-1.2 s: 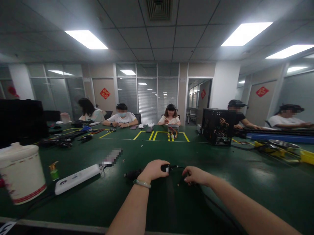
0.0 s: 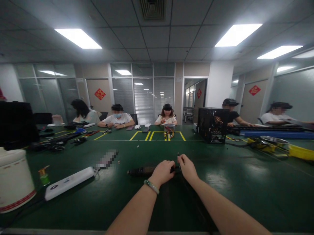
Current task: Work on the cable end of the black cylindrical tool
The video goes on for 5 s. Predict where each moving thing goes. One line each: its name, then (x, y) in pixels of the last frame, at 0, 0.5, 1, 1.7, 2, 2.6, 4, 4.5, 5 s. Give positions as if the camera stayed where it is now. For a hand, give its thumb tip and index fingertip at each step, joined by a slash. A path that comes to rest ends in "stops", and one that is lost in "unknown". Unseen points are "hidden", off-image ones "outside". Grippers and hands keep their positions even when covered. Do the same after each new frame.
right hand: (181, 157)/(181, 162) (180, 166)/(180, 168) (181, 171)/(180, 172) (180, 172)/(179, 172) (179, 172)/(178, 173) (179, 176)/(179, 175) (178, 172)/(179, 173) stops

